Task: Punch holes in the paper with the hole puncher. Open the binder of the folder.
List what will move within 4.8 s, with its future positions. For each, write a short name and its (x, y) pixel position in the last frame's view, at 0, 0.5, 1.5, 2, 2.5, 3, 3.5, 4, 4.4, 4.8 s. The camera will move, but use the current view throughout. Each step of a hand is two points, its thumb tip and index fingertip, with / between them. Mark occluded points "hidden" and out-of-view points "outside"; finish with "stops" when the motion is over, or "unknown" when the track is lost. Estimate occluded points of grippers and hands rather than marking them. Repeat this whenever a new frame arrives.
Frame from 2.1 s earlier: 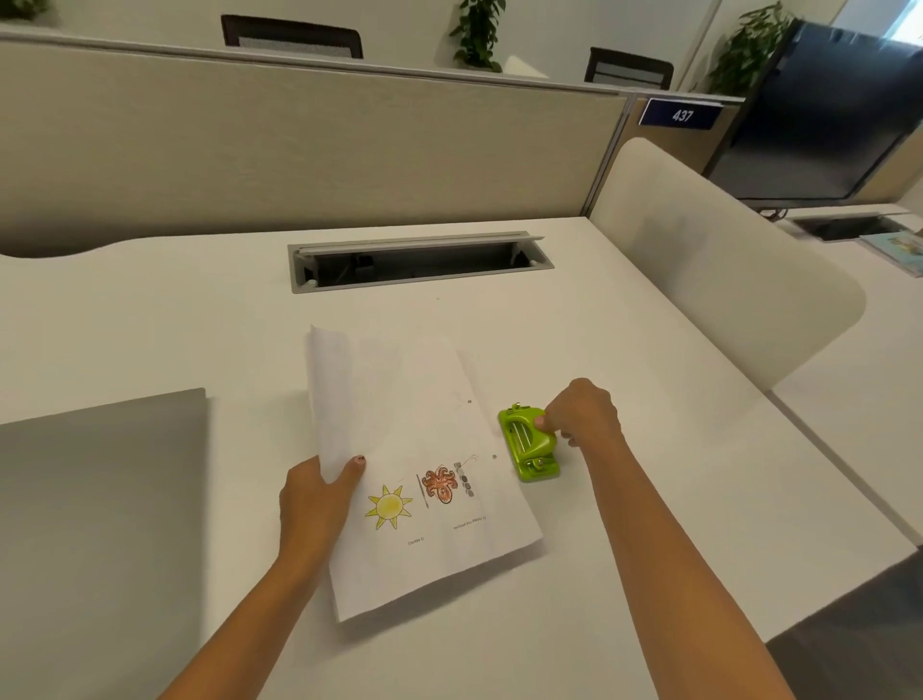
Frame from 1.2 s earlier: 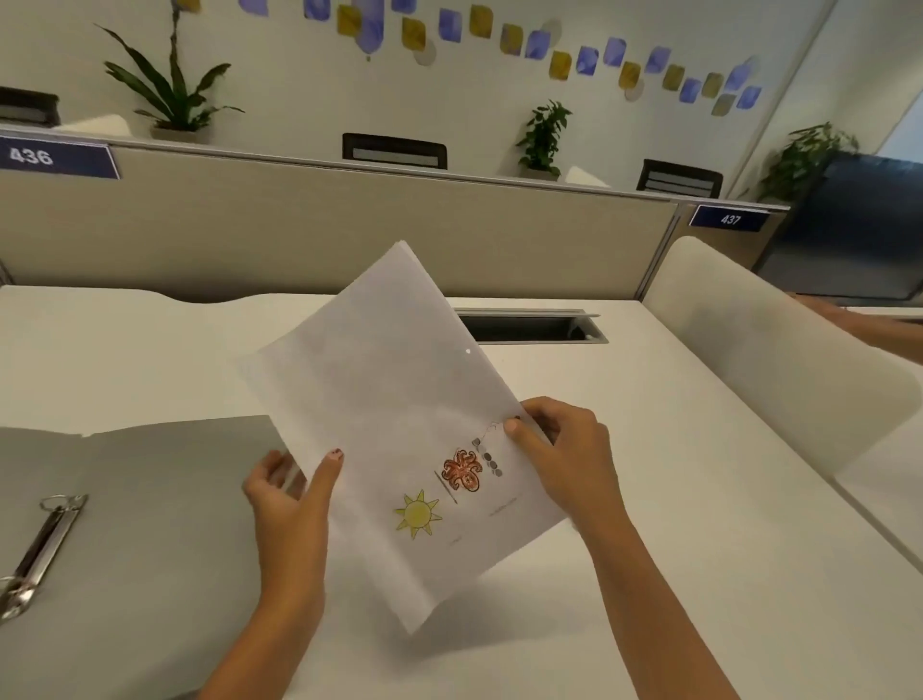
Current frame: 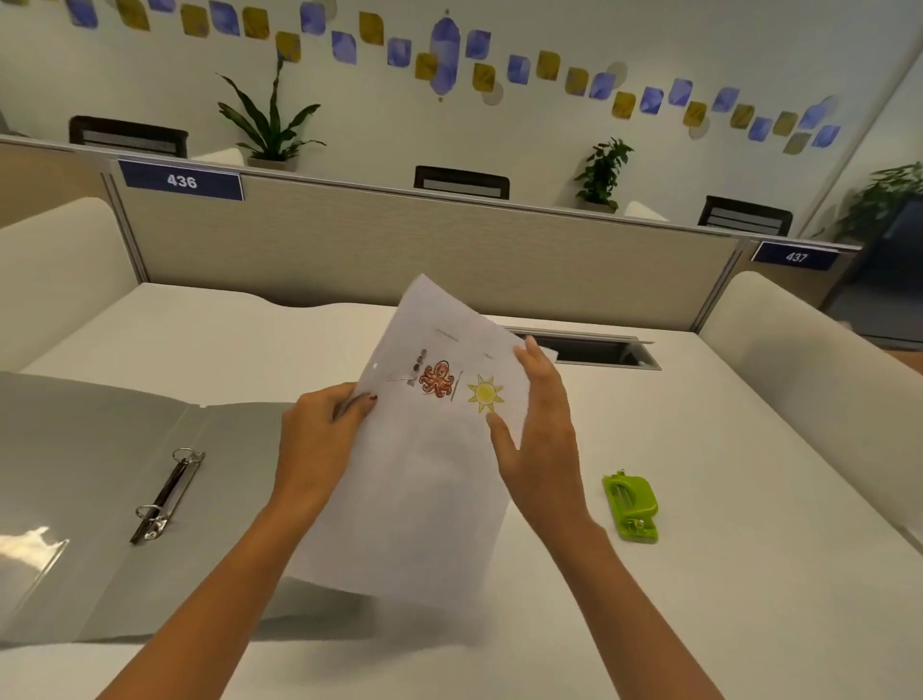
stack of white printed paper: (423, 462) (467, 490) (499, 527) stops
gray ring binder folder: (162, 502) (162, 502) (162, 502) (150, 499) (167, 512) (182, 516) (184, 514) (182, 516) (182, 514) (177, 509)
left hand: (374, 390)/(384, 396) (401, 451)/(410, 459) (371, 507)/(394, 492) (191, 545)/(156, 507) (237, 564)/(180, 532) (155, 527)/(175, 508) (186, 519)/(194, 515) (184, 519)/(193, 517) (179, 522)/(191, 517) (185, 520)/(193, 495)
right hand: (488, 409)/(518, 346) (533, 483)/(530, 477) (540, 503)/(539, 472) (261, 552)/(274, 522) (296, 582)/(307, 530) (270, 534)/(263, 525) (202, 514)/(207, 517) (213, 512)/(210, 513) (222, 507)/(216, 516) (268, 505)/(263, 494)

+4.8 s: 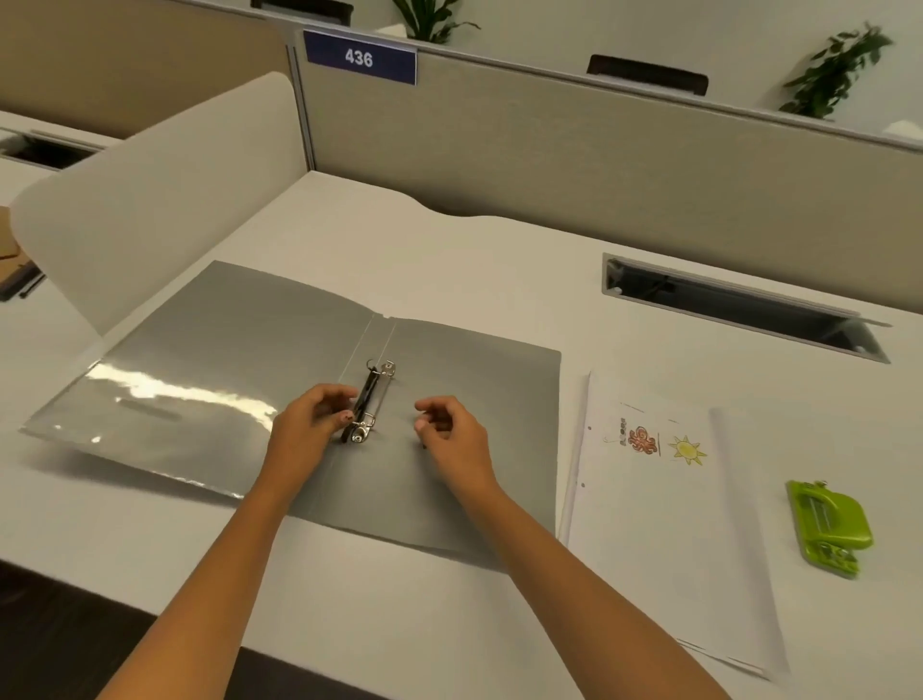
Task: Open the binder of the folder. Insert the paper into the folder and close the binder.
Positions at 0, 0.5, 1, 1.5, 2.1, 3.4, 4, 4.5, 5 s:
stack of white printed paper: (666, 508) (666, 508) (654, 503) (656, 509) (715, 500) (464, 408) (481, 410) (510, 401) (504, 417)
left hand: (349, 414)/(357, 392) (516, 478)/(514, 436) (579, 522)/(572, 478) (571, 509)/(569, 467) (547, 476)/(567, 461) (394, 369)/(407, 368) (379, 358)/(388, 356) (393, 363)/(403, 359) (415, 371)/(427, 368)
right hand: (422, 420)/(418, 407) (649, 486)/(651, 459) (729, 546)/(782, 558) (727, 536)/(761, 558) (815, 497)/(812, 464) (520, 404)/(526, 388) (536, 405)/(534, 392) (567, 397)/(559, 394) (565, 409)/(558, 407)

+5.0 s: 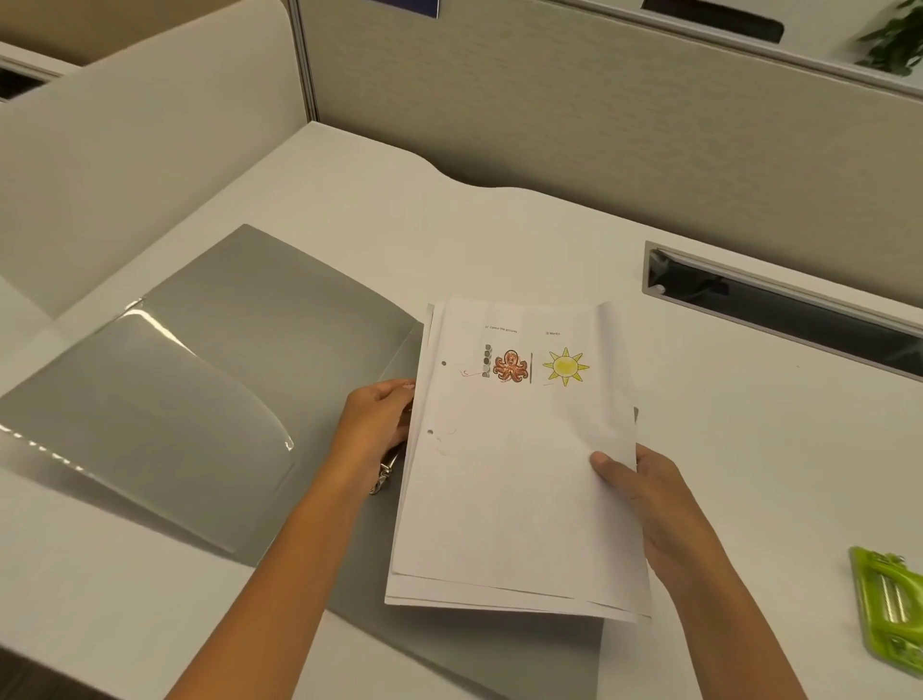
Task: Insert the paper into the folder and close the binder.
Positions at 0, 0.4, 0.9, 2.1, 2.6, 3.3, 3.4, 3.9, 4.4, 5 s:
stack of white printed paper: (519, 455) (516, 469) (507, 481) (515, 489) (494, 485) (499, 492) (500, 495) (504, 495) (497, 492) (491, 488)
left hand: (416, 391)/(431, 386) (428, 398)/(424, 395) (410, 394)/(411, 393) (423, 398)/(426, 410) (417, 402)/(419, 409) (417, 403)/(418, 405) (420, 405)/(419, 404) (429, 410)/(422, 408) (425, 412)/(422, 412) (419, 396)/(420, 405)
right hand: (593, 453)/(584, 445) (581, 466)/(576, 459) (577, 481)/(581, 467) (584, 491)/(590, 473) (569, 490)/(574, 470) (574, 493)/(576, 474) (576, 496)/(577, 478) (578, 493)/(585, 476) (574, 493)/(578, 474) (563, 487)/(571, 467)

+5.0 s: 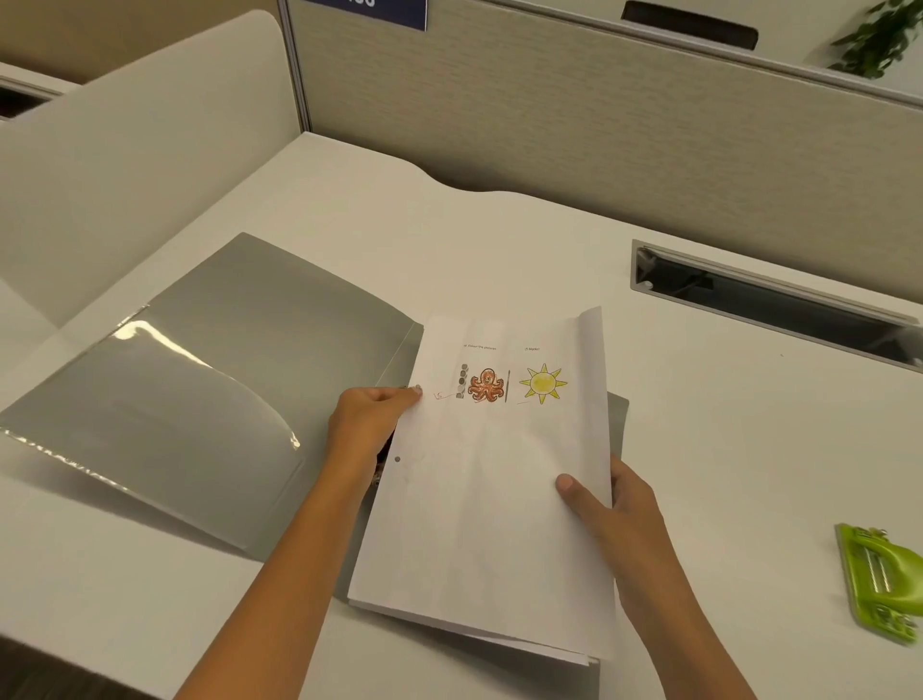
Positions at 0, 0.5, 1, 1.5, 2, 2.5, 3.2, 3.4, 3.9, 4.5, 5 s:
stack of white printed paper: (490, 476) (493, 480) (494, 492) (493, 495) (493, 492) (482, 500) (479, 510) (479, 509) (487, 502) (490, 497) (484, 508)
left hand: (418, 390)/(419, 399) (418, 392)/(418, 397) (398, 393)/(400, 404) (372, 486)/(364, 480) (384, 473)/(379, 481) (401, 463)/(398, 466) (392, 459)/(390, 472) (388, 454)/(388, 463) (397, 482)/(372, 467) (407, 485)/(411, 497) (375, 460)/(377, 469)
right hand: (559, 471)/(566, 453) (561, 479)/(568, 462) (561, 492)/(573, 475) (562, 500)/(579, 481) (564, 506)/(579, 488) (563, 508)/(610, 467) (420, 453)/(401, 432) (422, 458)/(401, 436) (425, 472)/(404, 448) (429, 475)/(409, 447) (418, 479)/(403, 449)

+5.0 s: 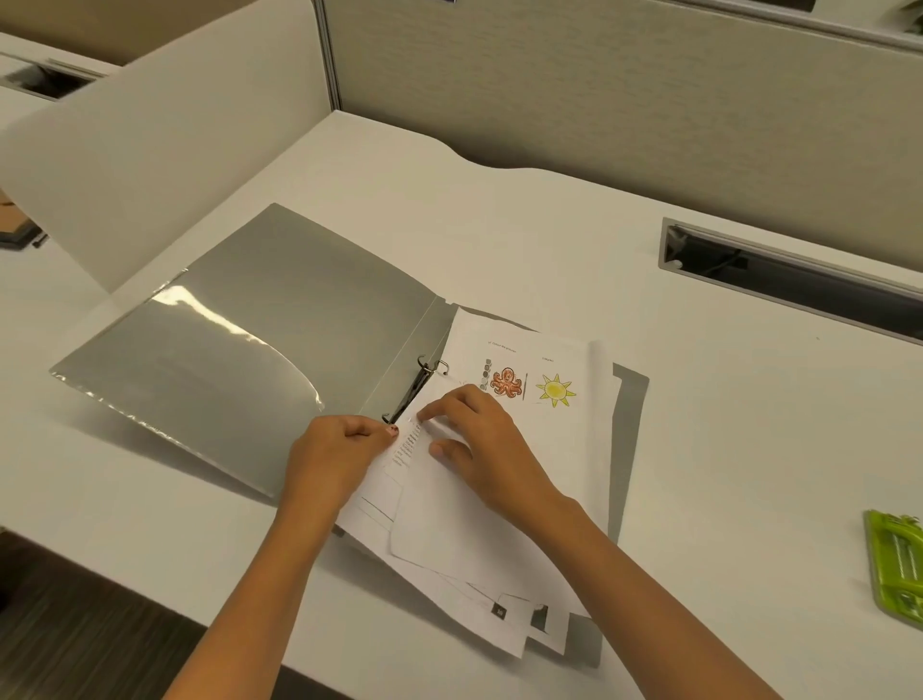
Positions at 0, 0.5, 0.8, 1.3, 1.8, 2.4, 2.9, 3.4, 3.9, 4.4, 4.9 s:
stack of white printed paper: (498, 473) (500, 475) (499, 475) (493, 475) (492, 478) (498, 473) (500, 470) (482, 487) stops
left hand: (394, 423)/(396, 431) (397, 433)/(408, 425) (401, 424)/(404, 420) (397, 424)/(405, 426) (392, 420)/(398, 432) (417, 445)/(400, 438) (423, 454)/(417, 469) (387, 444)/(388, 435) (390, 424)/(391, 427) stops
right hand: (435, 442)/(421, 414) (435, 444)/(421, 416) (438, 438)/(416, 416) (431, 435)/(410, 414) (423, 435)/(405, 417) (448, 441)/(425, 415) (447, 445)/(423, 414) (439, 440)/(409, 409) (446, 443)/(407, 415) stops

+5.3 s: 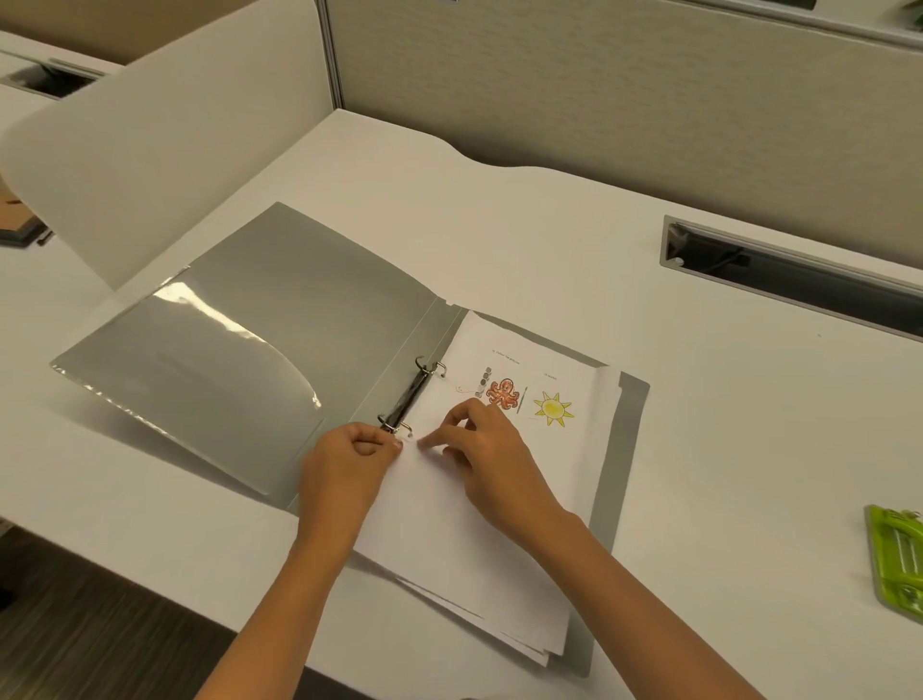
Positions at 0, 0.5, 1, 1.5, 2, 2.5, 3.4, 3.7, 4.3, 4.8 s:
stack of white printed paper: (493, 473) (506, 462) (525, 449) (532, 447) stops
gray ring binder folder: (369, 404) (383, 410) (403, 412) (404, 410) (407, 412) (409, 411) (412, 410) stops
left hand: (397, 435)/(393, 441) (410, 446)/(413, 449) (439, 443)/(412, 431) (435, 435)/(423, 412) (404, 398)/(421, 401) (442, 394)/(430, 400) (412, 427)/(420, 422) (415, 430)/(424, 422) (430, 421)/(421, 391) (442, 409)/(435, 411)
right hand: (453, 446)/(423, 438) (546, 455)/(552, 419) (574, 463)/(616, 435) (506, 449)/(543, 401) (513, 433)/(522, 400) (461, 431)/(453, 423) (455, 432)/(457, 431) (455, 431)/(457, 430) (467, 428)/(464, 431) (474, 425)/(471, 432)

